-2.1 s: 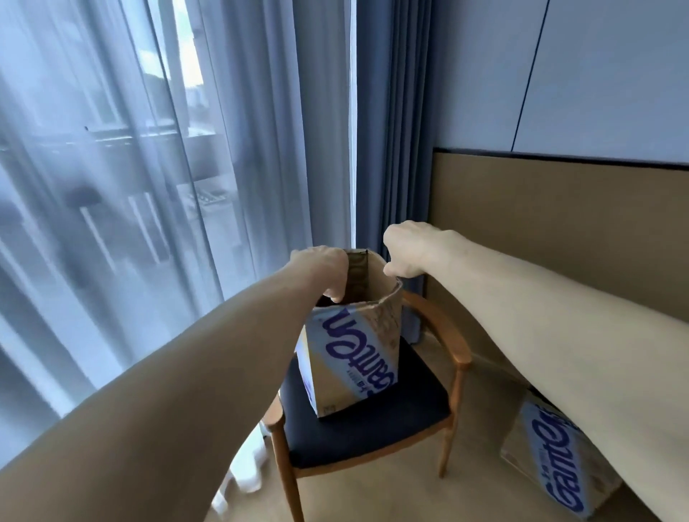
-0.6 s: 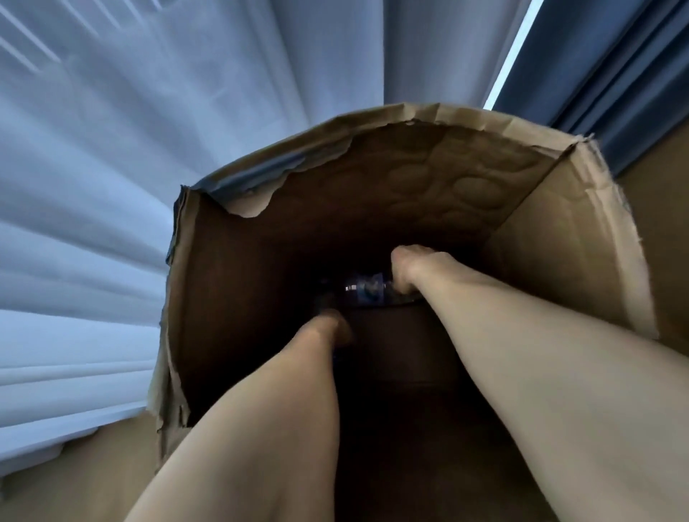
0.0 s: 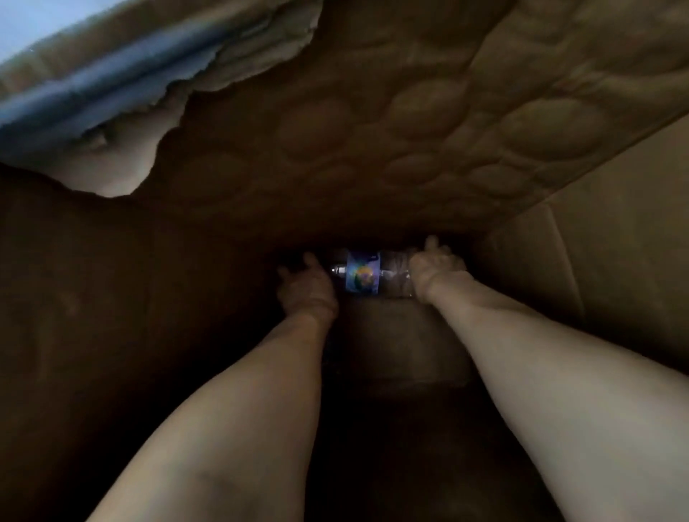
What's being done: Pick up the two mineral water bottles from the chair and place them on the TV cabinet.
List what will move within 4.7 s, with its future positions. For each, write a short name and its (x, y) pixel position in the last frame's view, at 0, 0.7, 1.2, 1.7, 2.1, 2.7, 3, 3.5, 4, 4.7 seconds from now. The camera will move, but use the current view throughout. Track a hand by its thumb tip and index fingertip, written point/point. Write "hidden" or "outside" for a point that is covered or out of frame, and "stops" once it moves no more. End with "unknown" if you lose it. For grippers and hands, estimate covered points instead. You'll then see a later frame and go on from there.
purple-capped Ganten water bottle: hidden (323, 334) (320, 353) (308, 432) hidden hidden hidden hidden hidden hidden
purple-capped Ganten water bottle: (375, 273) (379, 272) (377, 279) (504, 373) hidden hidden hidden hidden hidden hidden
left hand: (319, 293)/(303, 258) (333, 279)/(318, 256) (317, 299)/(311, 267) (216, 332)/(208, 255) unknown
right hand: (416, 275)/(414, 246) (412, 291)/(422, 264) (379, 268)/(367, 252) (517, 246)/(447, 216) unknown

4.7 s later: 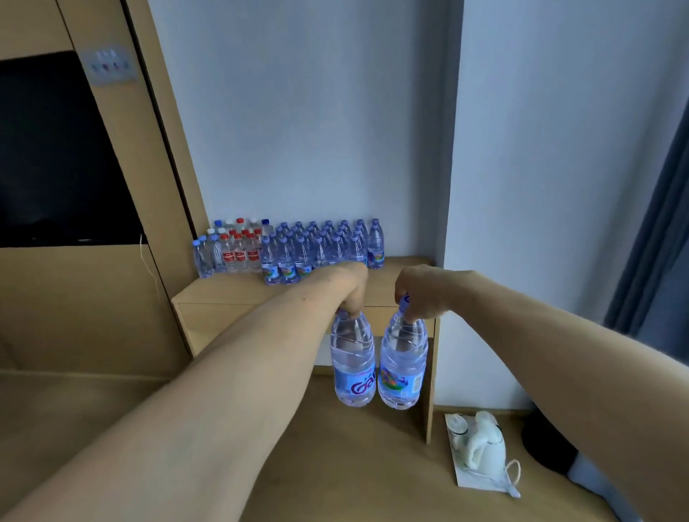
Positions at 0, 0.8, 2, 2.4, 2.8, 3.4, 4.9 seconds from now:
purple-capped Ganten water bottle: (353, 356) (387, 257) (392, 226) (392, 229) (392, 228) (391, 226) (391, 221)
purple-capped Ganten water bottle: (403, 356) (409, 256) (407, 229) (406, 229) (406, 231) (406, 231) (401, 213)
left hand: (353, 311)/(350, 305) (380, 250)/(381, 246) (393, 224)/(392, 221) (395, 223)/(393, 221) (398, 224)/(393, 224) (393, 223)/(391, 222) (375, 211)/(378, 214)
right hand: (405, 315)/(397, 301) (408, 246)/(403, 243) (406, 224)/(405, 223) (407, 223)/(407, 225) (409, 224)/(408, 226) (407, 224)/(407, 224) (378, 227)/(376, 229)

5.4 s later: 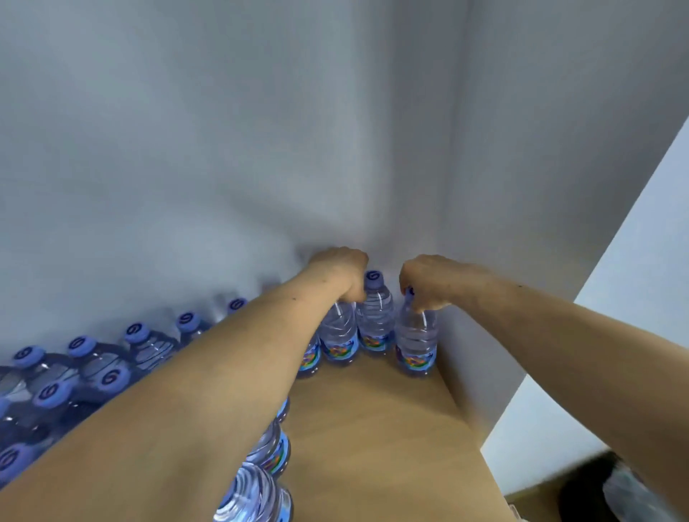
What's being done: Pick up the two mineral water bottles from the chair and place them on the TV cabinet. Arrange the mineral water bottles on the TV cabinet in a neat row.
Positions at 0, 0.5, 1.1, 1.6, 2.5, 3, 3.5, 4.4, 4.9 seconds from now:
purple-capped Ganten water bottle: (339, 328) (331, 303) stops
purple-capped Ganten water bottle: (375, 314) (382, 318) (375, 295) stops
purple-capped Ganten water bottle: (417, 334) (415, 309) (413, 295) stops
purple-capped Ganten water bottle: outside outside outside outside (261, 518) (297, 387) (297, 379) (283, 378) (283, 378)
purple-capped Ganten water bottle: (256, 497) (256, 497) (256, 497) (256, 497) (333, 456) (354, 374) (347, 365) stops
left hand: (360, 293)/(358, 265) (374, 287)/(374, 276) (357, 281)/(353, 254) (156, 432)/(144, 435) (268, 452)/(246, 453) (288, 352)/(289, 347) (289, 344)/(288, 334) (98, 431)/(71, 449) outside
right hand: (414, 305)/(413, 300) (417, 275)/(415, 276) (387, 265)/(379, 250) (157, 449)/(159, 437) (312, 421)/(312, 400) (345, 328)/(345, 326) (340, 327)/(334, 318) (123, 430)/(123, 403) outside/(60, 516)

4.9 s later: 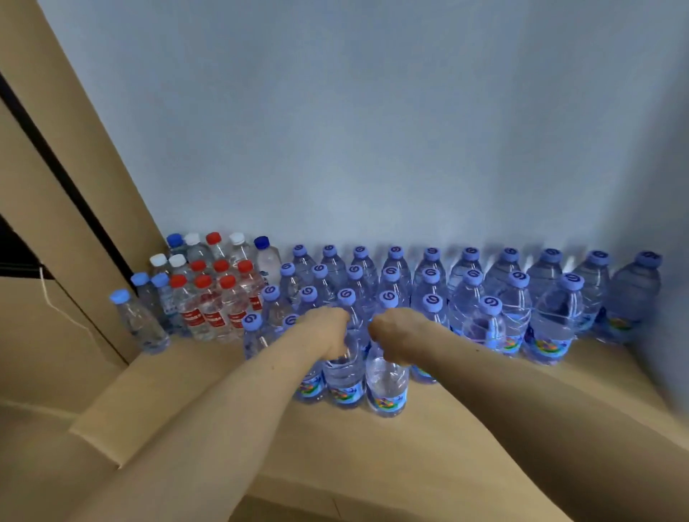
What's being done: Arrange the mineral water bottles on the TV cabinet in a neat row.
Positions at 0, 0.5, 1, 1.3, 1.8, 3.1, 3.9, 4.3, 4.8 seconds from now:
purple-capped Ganten water bottle: (344, 369) (482, 408) (630, 351) (618, 326) (611, 324) (607, 304) stops
purple-capped Ganten water bottle: (386, 377) (532, 397) (675, 356) (666, 330) (658, 329) hidden (658, 314) stops
purple-capped Ganten water bottle: (257, 336) (257, 336) (257, 336) (257, 336) (257, 336) (257, 336) (336, 397) (516, 408) (536, 355)
purple-capped Ganten water bottle: (310, 380) (310, 380) (310, 380) (310, 380) (310, 380) (310, 380) (380, 391) (576, 405) (591, 352)
left hand: (344, 348)/(337, 335) (495, 378)/(472, 362) (638, 322)/(631, 311) (629, 296)/(618, 285) (623, 292)/(615, 282) (302, 313)/(296, 305) (349, 369)/(345, 361) (516, 371)/(505, 362) (531, 317)/(536, 314)
right hand: (389, 336)/(380, 331) (541, 362)/(523, 342) (687, 321)/(673, 312) (680, 298)/(678, 294) (672, 294)/(657, 290) (338, 324)/(330, 308) (391, 351)/(382, 344) (572, 363)/(552, 349) (590, 312)/(576, 311)

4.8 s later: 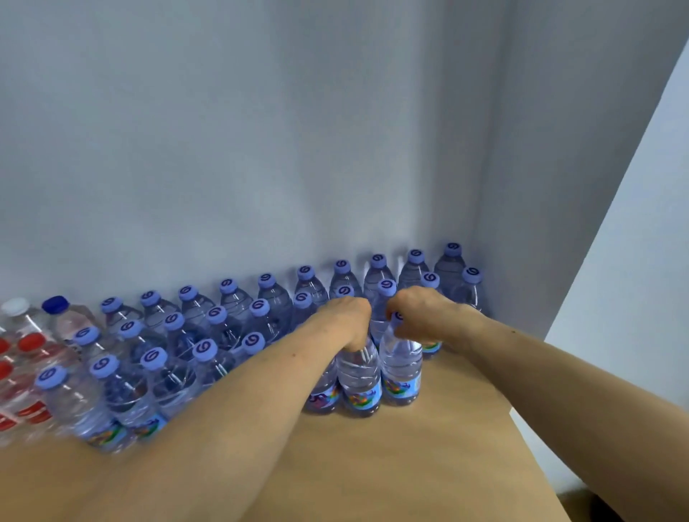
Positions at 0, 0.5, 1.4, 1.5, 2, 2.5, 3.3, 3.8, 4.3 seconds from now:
left hand: (352, 335)/(356, 331) (354, 362)/(358, 323) (354, 357)/(359, 295) (339, 356)/(338, 305) (309, 354)/(311, 323) (279, 343)/(274, 299) outside outside outside
right hand: (399, 318)/(392, 318) (406, 339)/(390, 316) (403, 342)/(386, 301) (404, 338)/(389, 293) (353, 324)/(343, 323) (294, 323)/(284, 308) outside outside (5, 343)/(16, 340)

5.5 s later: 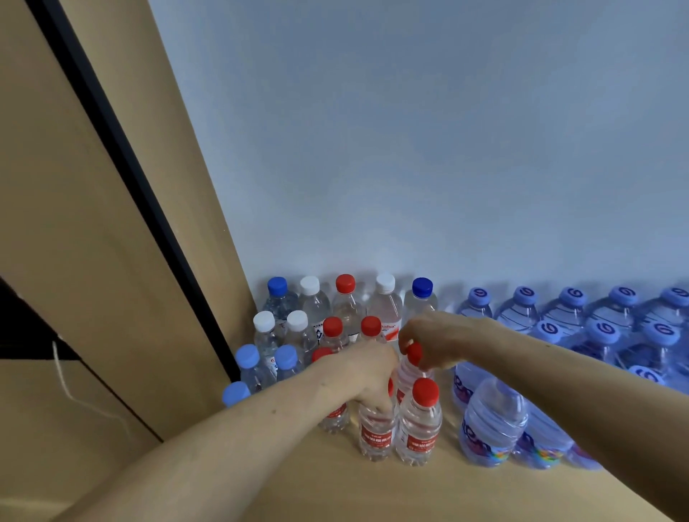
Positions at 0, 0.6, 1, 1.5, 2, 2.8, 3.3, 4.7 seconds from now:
small ribbed blue-capped bottle: (287, 363) (287, 363) (287, 363) (287, 363) (292, 393) (285, 449) stops
small white-capped water bottle: (268, 337) (268, 337) (268, 337) (268, 337) (268, 337) (267, 357) (273, 353) (365, 472)
small white-capped water bottle: (300, 335) (300, 335) (300, 335) (300, 335) (300, 335) (300, 335) (297, 352) (418, 475)
left hand: (390, 405)/(381, 387) (285, 327)/(287, 322) (249, 361)/(250, 356) (265, 365)/(250, 354) (263, 409)/(235, 336) (257, 341)/(256, 332) (272, 317)/(272, 311) (346, 399)/(329, 394)
right hand: (418, 361)/(399, 348) (344, 323)/(333, 323) (285, 337)/(270, 318) (287, 362)/(277, 343) (277, 367)/(267, 356) (278, 376)/(263, 366) (296, 317)/(280, 313) (376, 390)/(345, 382)

